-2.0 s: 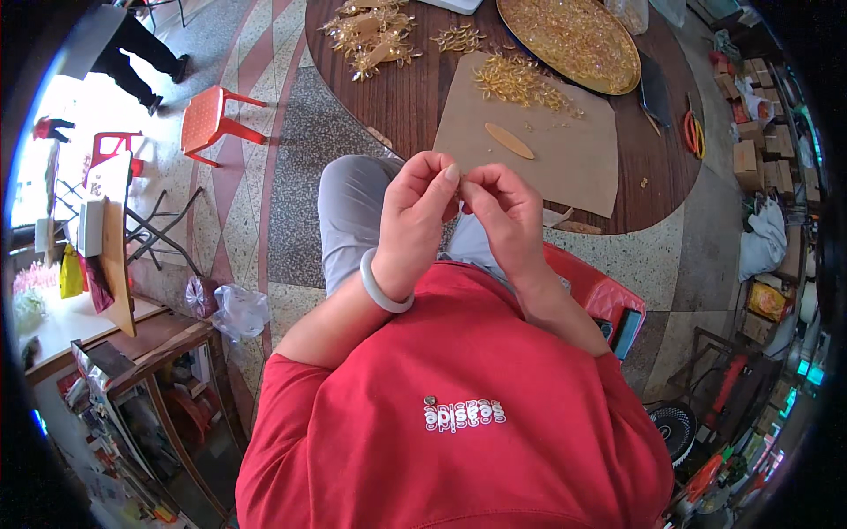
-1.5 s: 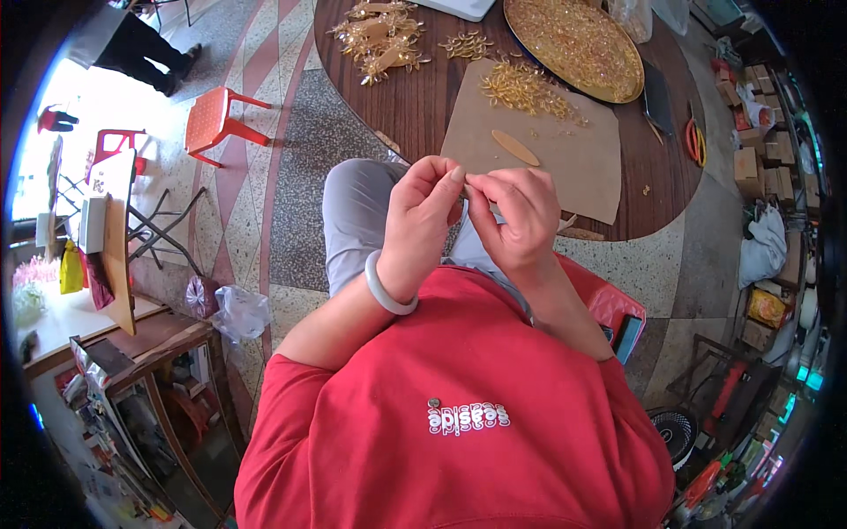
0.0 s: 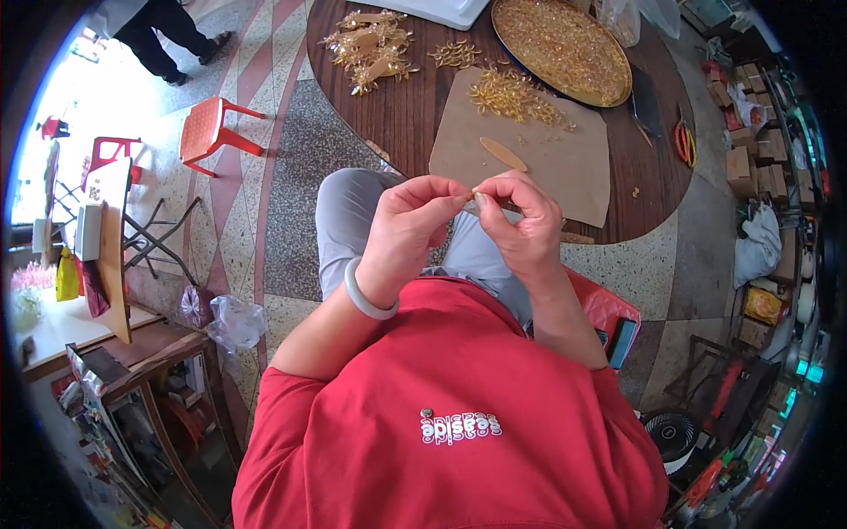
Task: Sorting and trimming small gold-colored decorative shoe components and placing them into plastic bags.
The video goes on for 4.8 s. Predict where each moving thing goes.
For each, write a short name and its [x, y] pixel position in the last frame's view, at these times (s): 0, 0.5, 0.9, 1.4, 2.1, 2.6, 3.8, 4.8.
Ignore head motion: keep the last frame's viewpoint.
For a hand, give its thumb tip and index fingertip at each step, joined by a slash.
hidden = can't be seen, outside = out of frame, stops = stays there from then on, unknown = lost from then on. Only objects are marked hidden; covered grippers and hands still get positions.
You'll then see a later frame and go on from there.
right hand: [486, 197]/[485, 194] [489, 200]/[488, 195] [485, 208]/[483, 204] [477, 210]/[479, 214] [469, 210]/[467, 211] [472, 204]/[472, 197] [489, 188]/[490, 184] [542, 180]/[541, 162]

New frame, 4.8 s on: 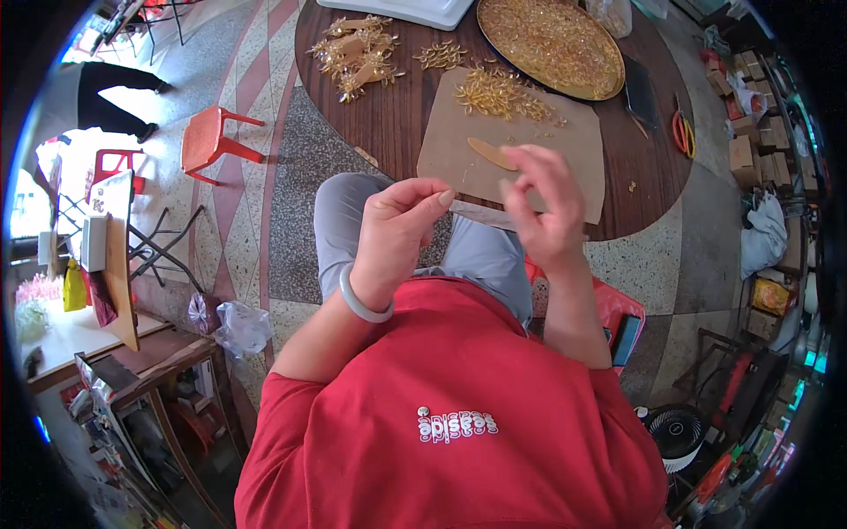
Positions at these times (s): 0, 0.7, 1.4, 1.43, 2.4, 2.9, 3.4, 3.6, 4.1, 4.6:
thin gold thread: [461, 194] [494, 208] [508, 225] [509, 223] [530, 192] [524, 188] [518, 193] [527, 189] [535, 196] [537, 180]
left hand: [445, 194]/[450, 193] [464, 211]/[470, 212] [496, 183]/[507, 185] [499, 182]/[511, 185] [512, 183]/[523, 187] [508, 184]/[514, 186] [508, 181]/[510, 184] [495, 161]/[502, 167] [479, 190]/[504, 212] [519, 180]/[515, 195]
right hand: [517, 181]/[514, 162] [523, 205]/[517, 195] [501, 228]/[504, 210] [502, 223]/[505, 205] [541, 182]/[538, 188] [538, 182]/[535, 188] [553, 178]/[545, 188] [568, 179]/[562, 188] [595, 181]/[583, 185] [570, 174]/[550, 168]

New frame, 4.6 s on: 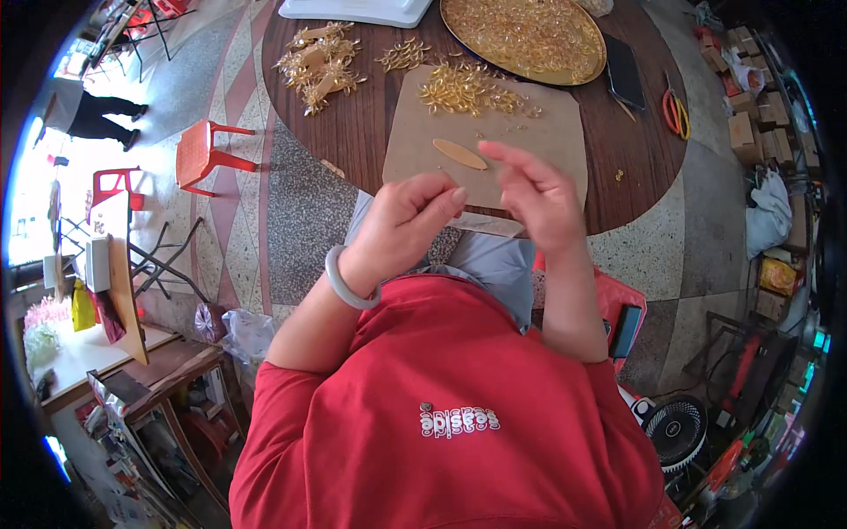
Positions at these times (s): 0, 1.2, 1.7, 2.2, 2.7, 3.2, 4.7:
thin gold thread: [476, 189] [402, 136] [370, 146] [369, 182] [406, 200] [375, 183] hidden
left hand: [456, 192]/[456, 207] [355, 119]/[361, 149] [330, 144]/[350, 170] [317, 183]/[345, 190] [332, 230]/[346, 228] [243, 255]/[248, 249] [232, 278]/[234, 279]
right hand: [513, 180]/[491, 174] [482, 163]/[462, 173] [515, 199]/[508, 174] [407, 182]/[410, 181] [474, 148]/[470, 152] [653, 96]/[650, 89] [812, 287]/[814, 288]

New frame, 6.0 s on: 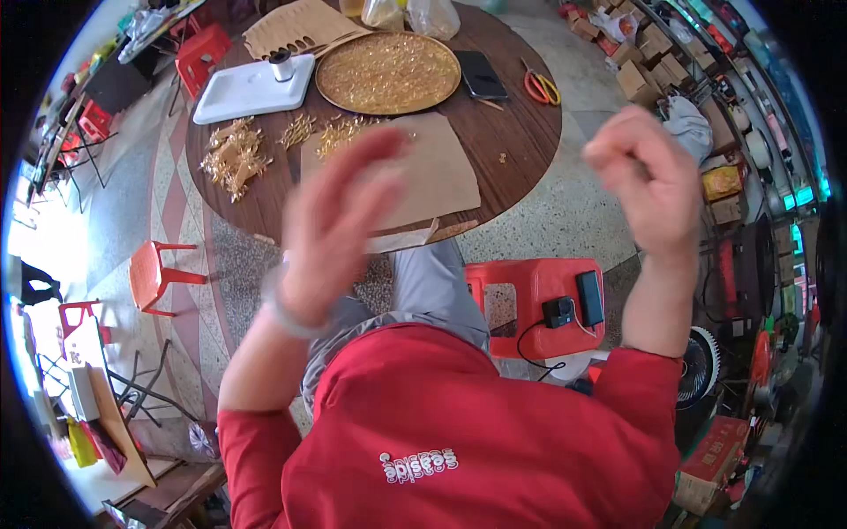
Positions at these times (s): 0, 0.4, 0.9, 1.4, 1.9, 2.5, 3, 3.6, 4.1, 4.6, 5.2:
red and yellow handled scissors: [539, 85] [539, 85] [531, 76] [542, 81] [518, 193] [504, 196] [540, 135] [522, 139] [500, 159] [491, 167] [483, 172]
thin gold thread: hidden [561, 145] [510, 102] [484, 96] [485, 101] [486, 115] [489, 115] [462, 104] [470, 120] [463, 126] [454, 128]
left hand: [374, 181]/[371, 144] [554, 141]/[557, 151] [504, 100]/[506, 107] [475, 96]/[480, 100] [474, 102]/[481, 108] [483, 115]/[489, 122] [482, 113]/[487, 120] [453, 104]/[461, 108] [460, 117]/[466, 123] [455, 123]/[459, 132] [450, 126]/[453, 136]
right hand: [602, 147]/[602, 152] [567, 140]/[571, 147] [551, 66]/[556, 71] [544, 71]/[549, 71] [522, 160]/[532, 140] [516, 160]/[527, 146] [544, 115]/[551, 112] [510, 100]/[513, 95] [480, 127]/[485, 107] [469, 130]/[475, 111] [463, 135]/[468, 115]

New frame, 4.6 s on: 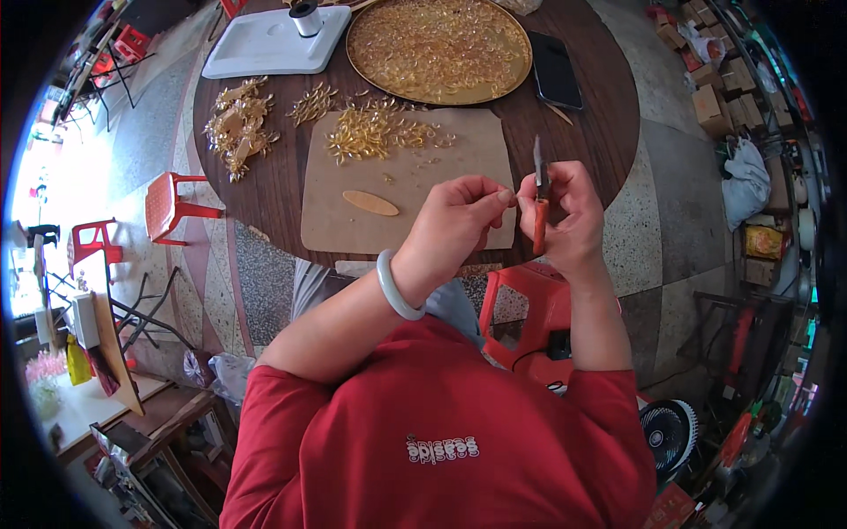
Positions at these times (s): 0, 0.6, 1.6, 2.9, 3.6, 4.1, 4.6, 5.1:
red and yellow handled scissors: [541, 198] [521, 199] [527, 197] [534, 184] [534, 192] [549, 182] [512, 211] [514, 223]
thin gold thread: [515, 197] [502, 193] [500, 188] hidden hidden [497, 207] [472, 191] [469, 193]
left hand: [506, 190]/[508, 204] [497, 190]/[498, 204] [494, 184]/[494, 195] [481, 201]/[478, 223] [493, 232]/[483, 230] [478, 202]/[487, 211] [461, 188]/[467, 194] [465, 192]/[471, 190]
right hand: [522, 203]/[540, 178] [512, 204]/[527, 180] [511, 198]/[524, 176] [498, 207]/[513, 185] [514, 215]/[512, 199] [515, 207]/[527, 183] [505, 225]/[527, 198] [513, 241]/[534, 213]

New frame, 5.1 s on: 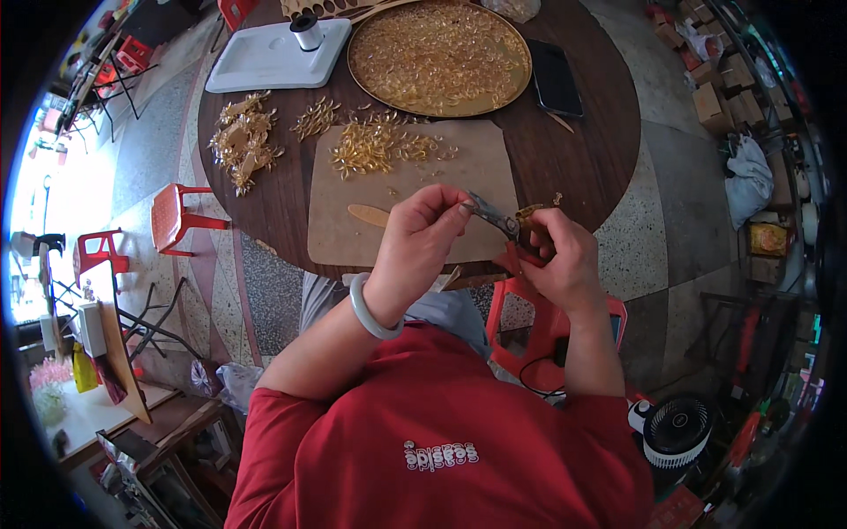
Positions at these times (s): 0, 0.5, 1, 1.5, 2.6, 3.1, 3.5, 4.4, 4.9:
red and yellow handled scissors: [516, 233] [522, 230] [559, 224] [531, 214] [547, 208] [526, 240] [532, 237] [625, 86] [686, 101]
thin gold thread: [471, 205] [476, 202] [484, 202] [488, 208] [500, 220] [488, 213] [495, 212] [479, 193] [442, 287]
left hand: [468, 205]/[473, 202] [473, 204]/[477, 201] [471, 199]/[477, 201] [481, 205]/[487, 210] [487, 223]/[490, 220] [478, 212]/[485, 209] [485, 210]/[491, 204] [461, 197]/[467, 193] [414, 291]/[425, 281]
right hand: [516, 251]/[536, 223] [517, 249]/[540, 226] [536, 236]/[563, 212] [509, 234]/[529, 206] [525, 219]/[538, 206] [517, 255]/[539, 226] [521, 250]/[545, 228] [628, 99]/[637, 95] [551, 144]/[523, 101]

